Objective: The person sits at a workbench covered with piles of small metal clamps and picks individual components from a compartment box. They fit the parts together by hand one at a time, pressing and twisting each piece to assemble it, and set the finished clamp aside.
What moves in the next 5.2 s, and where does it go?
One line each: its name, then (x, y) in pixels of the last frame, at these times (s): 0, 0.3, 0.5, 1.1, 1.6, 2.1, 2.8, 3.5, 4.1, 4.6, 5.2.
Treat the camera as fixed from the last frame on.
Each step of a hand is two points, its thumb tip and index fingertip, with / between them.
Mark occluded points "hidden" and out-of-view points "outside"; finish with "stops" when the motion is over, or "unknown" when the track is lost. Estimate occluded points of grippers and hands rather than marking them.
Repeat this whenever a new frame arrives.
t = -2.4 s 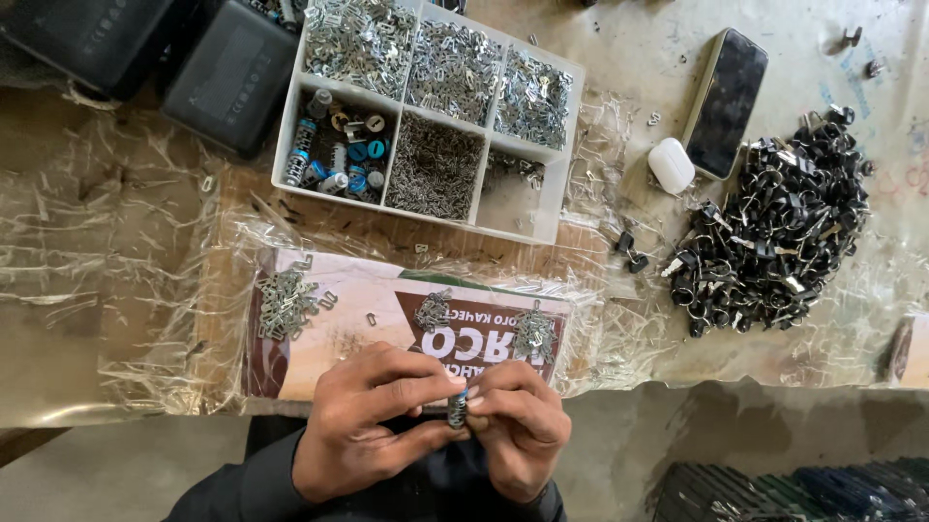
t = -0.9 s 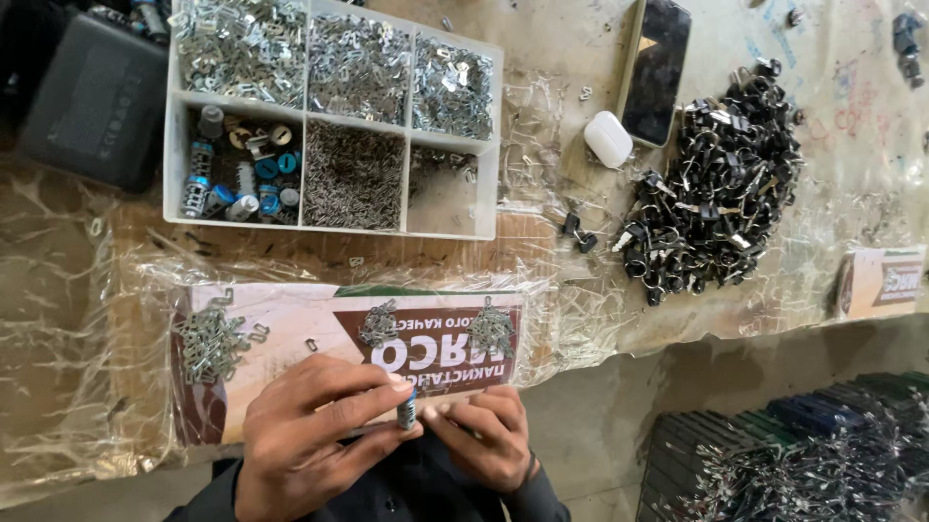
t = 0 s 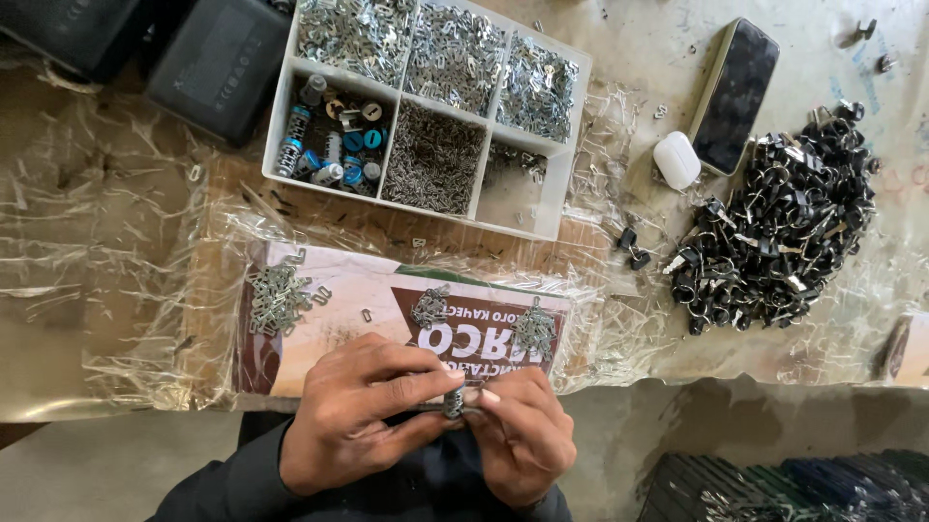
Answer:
blue-capped lock cylinder: (454, 399) (456, 401) (455, 401) (457, 404) (346, 367) (317, 363) (404, 400) (430, 402) (458, 396) (422, 340) (440, 323)
black-headed key pair: (633, 248) (633, 248) (633, 248) (633, 248) (633, 248) (633, 248) (633, 248) (633, 248) (633, 248) (630, 241) (497, 335)
left hand: (447, 421)/(452, 377) (443, 421)/(456, 377) (447, 415)/(455, 374) (447, 428)/(454, 383) (350, 380)/(328, 337) (325, 380)/(293, 331) (401, 424)/(394, 374) (421, 421)/(421, 377) (447, 415)/(449, 382) (401, 343)/(417, 329) (446, 329)/(465, 311)
right hand: (464, 405)/(478, 395) (466, 404)/(477, 401) (462, 405)/(470, 405) (489, 410)/(493, 393) (455, 397)/(477, 371) (480, 370)/(510, 346) (429, 419)/(441, 415) (452, 421)/(458, 417) (452, 408)/(463, 374) (619, 246)/(644, 226) (502, 339)/(514, 326)

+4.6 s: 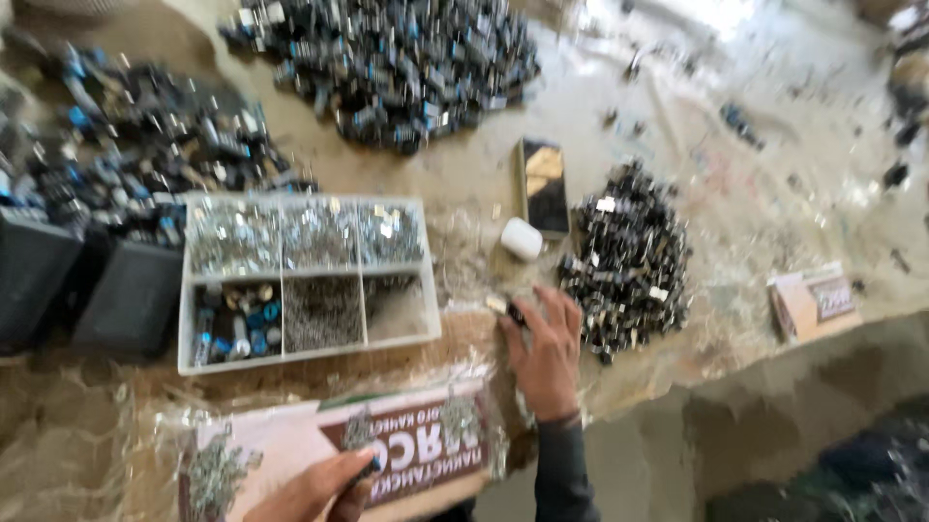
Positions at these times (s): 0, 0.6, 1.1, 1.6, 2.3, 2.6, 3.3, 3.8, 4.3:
blue-capped lock cylinder: (369, 465) (392, 445) (406, 450) (398, 455) (402, 457) (390, 463) hidden hidden hidden
black-headed key pair: (512, 312) (426, 433) (432, 444) (426, 451) (415, 480) (406, 478) hidden hidden hidden
black-headed key pair: hidden hidden hidden hidden hidden hidden hidden (602, 201) (590, 278)
left hand: (353, 478)/(359, 456) (400, 449)/(411, 424) (409, 437)/(423, 453) (386, 470)/(391, 448) (399, 468)/(411, 447) (390, 469)/(403, 449) (313, 418)/(322, 389) (323, 416)/(334, 389) (373, 422)/(389, 403)
right hand: (508, 319)/(518, 297) (435, 434)/(439, 418) (439, 439)/(446, 422) (446, 445)/(452, 429) (407, 480)/(417, 458) (404, 471)/(405, 454) (456, 324)/(444, 296) (589, 193)/(588, 171) (597, 301)/(606, 293)

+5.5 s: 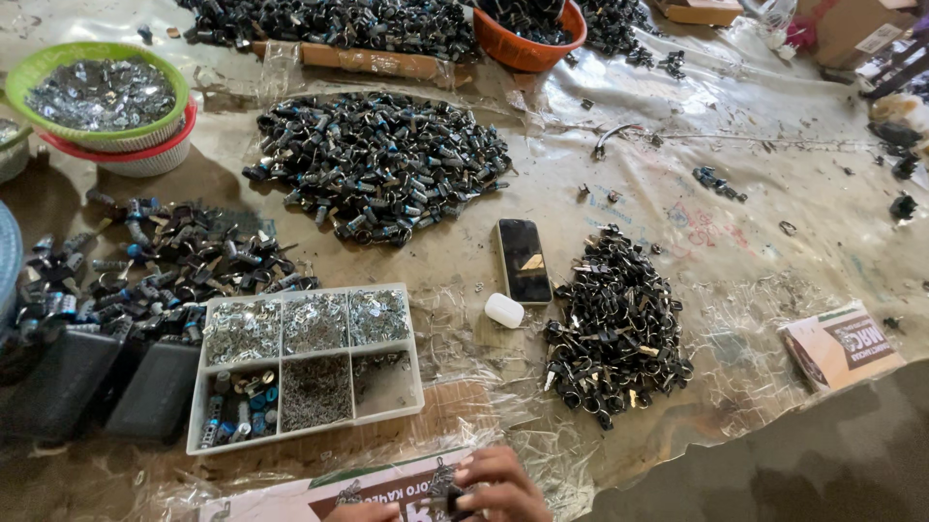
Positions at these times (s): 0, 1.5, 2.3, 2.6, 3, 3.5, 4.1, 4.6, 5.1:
black-headed key pair: (454, 493) (480, 381) (487, 388) stops
blue-capped lock cylinder: hidden hidden (388, 497) (351, 445) (327, 391) (305, 380) (303, 372) (310, 376) (303, 383)
right hand: (447, 515)/(459, 495) (481, 386)/(487, 368) (407, 518)/(396, 480) (366, 473)/(354, 428) (339, 393)/(324, 372) (330, 380)/(330, 373) (324, 367)/(327, 363) (327, 371)/(331, 374) (327, 380)/(332, 367)

